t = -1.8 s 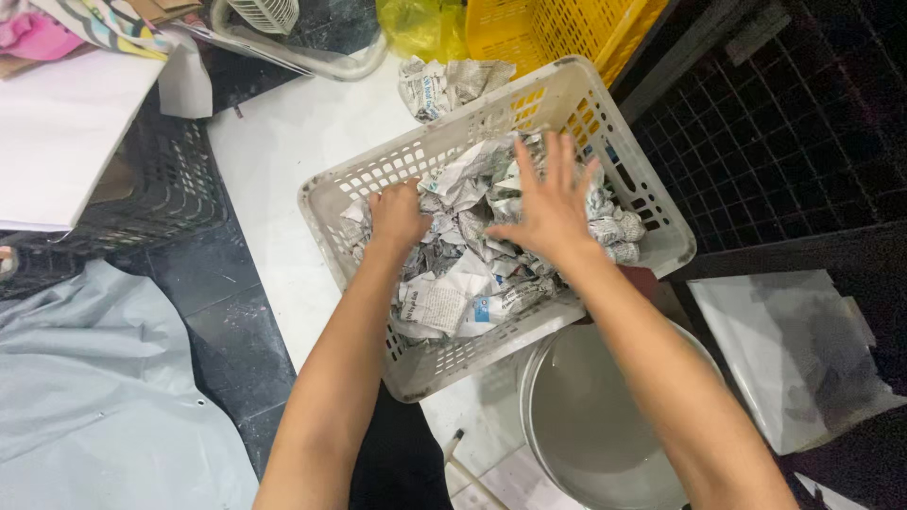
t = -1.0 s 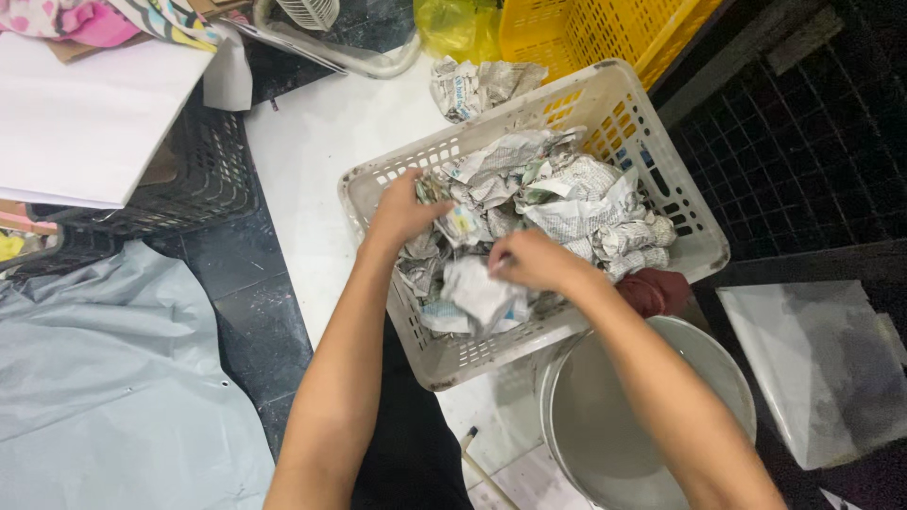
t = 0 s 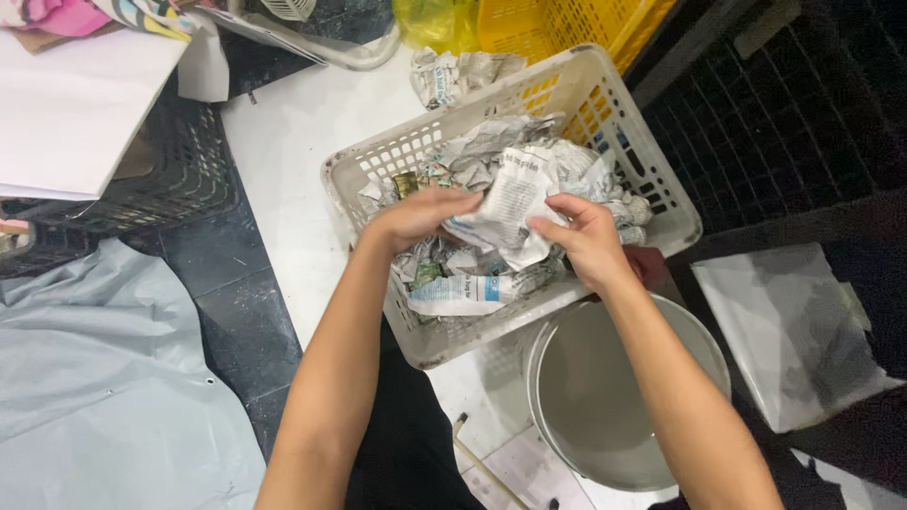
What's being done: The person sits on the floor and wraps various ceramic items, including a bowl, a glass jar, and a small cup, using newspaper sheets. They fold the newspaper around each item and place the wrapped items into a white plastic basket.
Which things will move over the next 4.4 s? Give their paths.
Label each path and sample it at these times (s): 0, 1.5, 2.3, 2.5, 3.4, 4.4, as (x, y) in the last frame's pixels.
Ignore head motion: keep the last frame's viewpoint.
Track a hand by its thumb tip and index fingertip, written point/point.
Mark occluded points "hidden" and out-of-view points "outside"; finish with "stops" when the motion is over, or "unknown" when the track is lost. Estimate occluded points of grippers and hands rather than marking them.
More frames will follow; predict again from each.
small newspaper sheet: (507, 210) outside outside outside (767, 474) (860, 475)
left hand: (468, 189)/(475, 195) (812, 460)/(785, 457) (742, 421)/(723, 408) (723, 479)/(730, 419) (725, 472)/(748, 433) (815, 457)/(838, 426)
right hand: (535, 224)/(538, 205) outside outside/(773, 495) outside/(751, 477) outside outside

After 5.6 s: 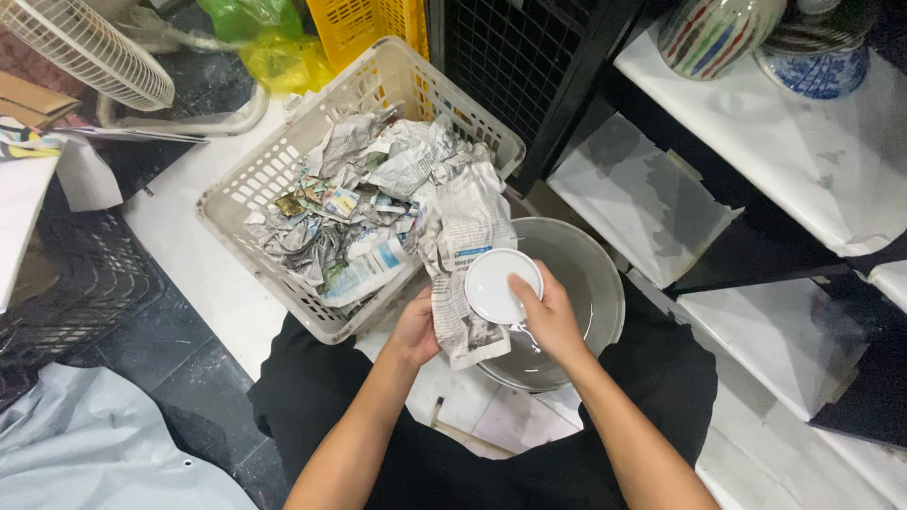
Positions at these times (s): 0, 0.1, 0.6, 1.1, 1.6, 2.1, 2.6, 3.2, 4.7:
small newspaper sheet: (465, 255) (464, 254) (461, 265) (463, 255) (466, 262) (474, 260) (457, 254) (472, 244) (487, 318)
blue and white ceramic lid: (503, 285) (498, 291) (490, 286) (471, 285) (474, 284) (485, 286) (460, 271) (479, 280) hidden
left hand: (449, 291)/(469, 275) (451, 292)/(473, 276) (479, 291)/(488, 277) (462, 283)/(475, 269) (459, 280)/(460, 262) (479, 294)/(488, 279) (466, 284)/(472, 263) (475, 292)/(485, 275) (459, 330)/(486, 294)
right hand: (510, 279)/(504, 271) (506, 281)/(501, 274) (496, 283)/(509, 258) (515, 266)/(494, 274) (517, 284)/(510, 267) (499, 303)/(513, 269) (488, 343)/(475, 308) (483, 306)/(515, 279) (468, 367)/(498, 328)

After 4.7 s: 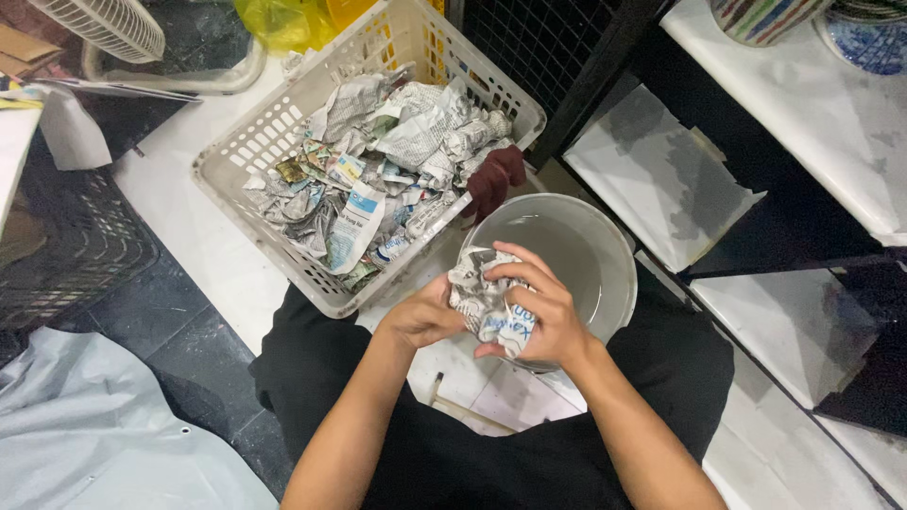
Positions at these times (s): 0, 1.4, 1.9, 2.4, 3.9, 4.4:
small newspaper sheet: (492, 297) (497, 264) (502, 268) (503, 279) (403, 183) (397, 178)
left hand: (462, 309)/(490, 272) (499, 277)/(498, 248) (484, 258)/(480, 230) (503, 265)/(500, 253) (408, 184)/(403, 172) (404, 185)/(398, 168)
right hand: (472, 350)/(505, 310) (509, 254)/(522, 224) (516, 251)/(520, 240) (524, 245)/(521, 253) (404, 146)/(420, 171) (403, 162)/(410, 142)

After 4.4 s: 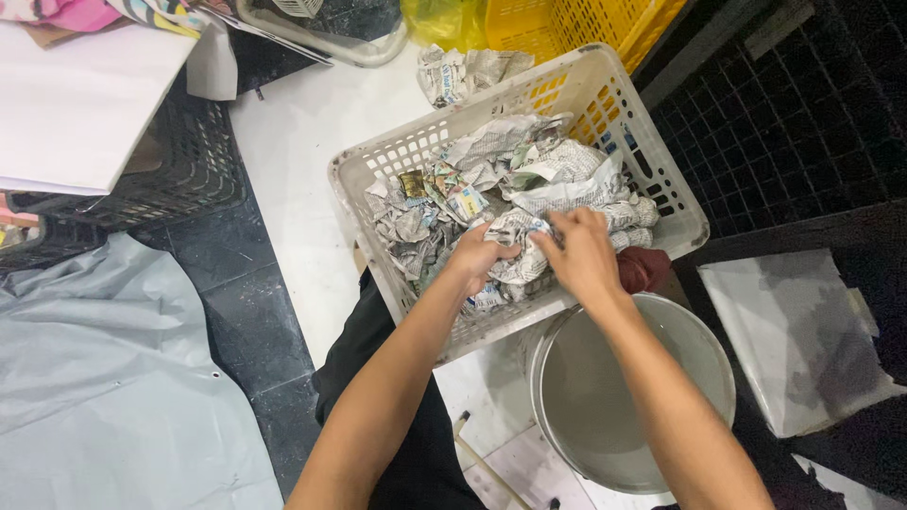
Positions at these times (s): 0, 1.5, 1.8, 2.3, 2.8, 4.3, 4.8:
small newspaper sheet: (516, 245) (507, 262) (512, 266) (512, 266) (512, 266) (512, 266) hidden
newspaper strip with blue print: hidden hidden hidden (454, 267) (449, 265) (539, 149) (557, 90)
left hand: (517, 250)/(513, 226) (486, 233)/(481, 218) (497, 271)/(487, 251) (421, 251)/(422, 245) (399, 174)/(393, 169) (431, 234)/(429, 231) (458, 212)/(453, 223)
right hand: (535, 239)/(548, 219) (535, 247)/(536, 253) (525, 251)/(530, 242) (470, 257)/(472, 230) (463, 253)/(469, 216) (538, 178)/(558, 160) (492, 258)/(500, 204)

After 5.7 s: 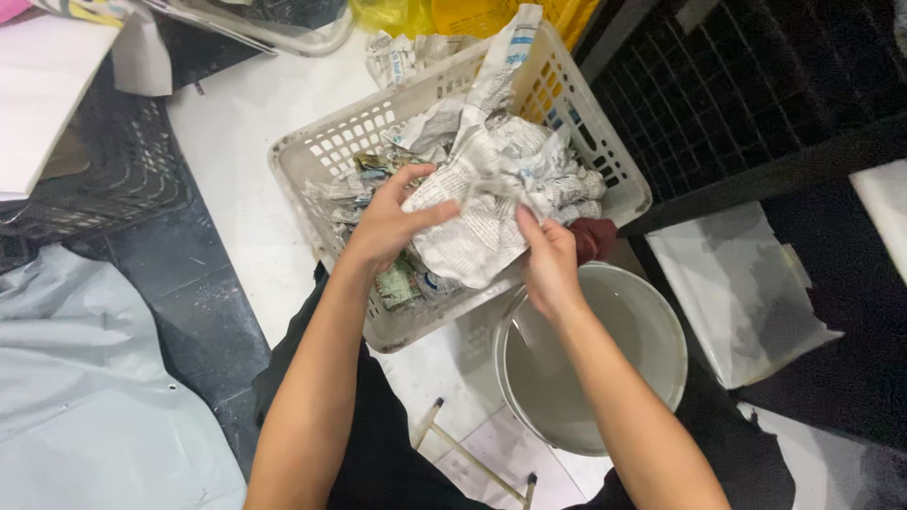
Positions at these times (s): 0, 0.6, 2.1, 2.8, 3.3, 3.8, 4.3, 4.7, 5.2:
large newspaper sheet with photo: (475, 210) (547, 256) (526, 337) (699, 433) (674, 396) (514, 335) (507, 265) (674, 371) (863, 455)
left hand: (451, 211)/(439, 177) (500, 312)/(507, 238) (464, 318)/(503, 299) (565, 471)/(578, 437) outside (517, 495)/(520, 469) (456, 367)/(469, 339) (634, 413)/(639, 356) outside/(883, 471)
right hand: (521, 209)/(511, 201) (611, 269)/(597, 253) (621, 391)/(614, 364) outside/(854, 499) outside (594, 385)/(559, 352) (586, 330)/(598, 325) (796, 455)/(835, 462) outside

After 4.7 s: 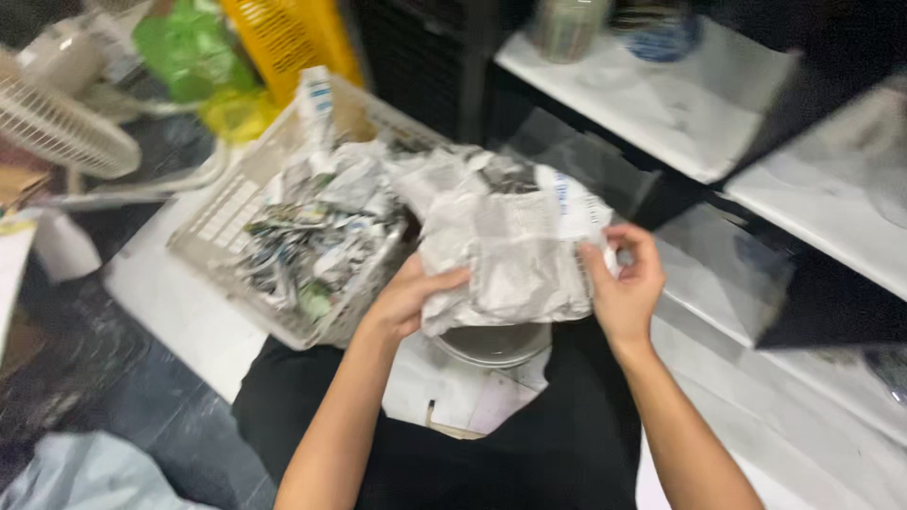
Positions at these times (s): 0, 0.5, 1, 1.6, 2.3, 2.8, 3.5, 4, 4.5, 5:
large newspaper sheet with photo: (503, 241) (651, 226) (646, 233) (576, 252) (417, 245) (425, 237) (418, 237) (420, 240) (439, 249) (435, 222)
tall clear glass: (853, 115) (853, 115) (866, 112) (775, 259) (494, 275) (502, 278) (478, 291) (456, 291) (453, 298) (461, 305)
left hand: (459, 269)/(466, 239) (638, 264)/(634, 223) (635, 275)/(641, 240) (527, 331)/(540, 313) (380, 278)/(404, 270) (381, 266)/(405, 267) (419, 300)/(412, 270) (401, 297)/(396, 268) (398, 304)/(397, 272) (401, 309)/(400, 282)
right hand: (587, 246)/(608, 236) (859, 147)/outside (845, 112)/outside (860, 298)/(801, 244) (491, 281)/(494, 244) (519, 281)/(503, 247) (480, 292)/(480, 266) (487, 303)/(489, 253) (566, 270)/(553, 233) (529, 276)/(492, 268)

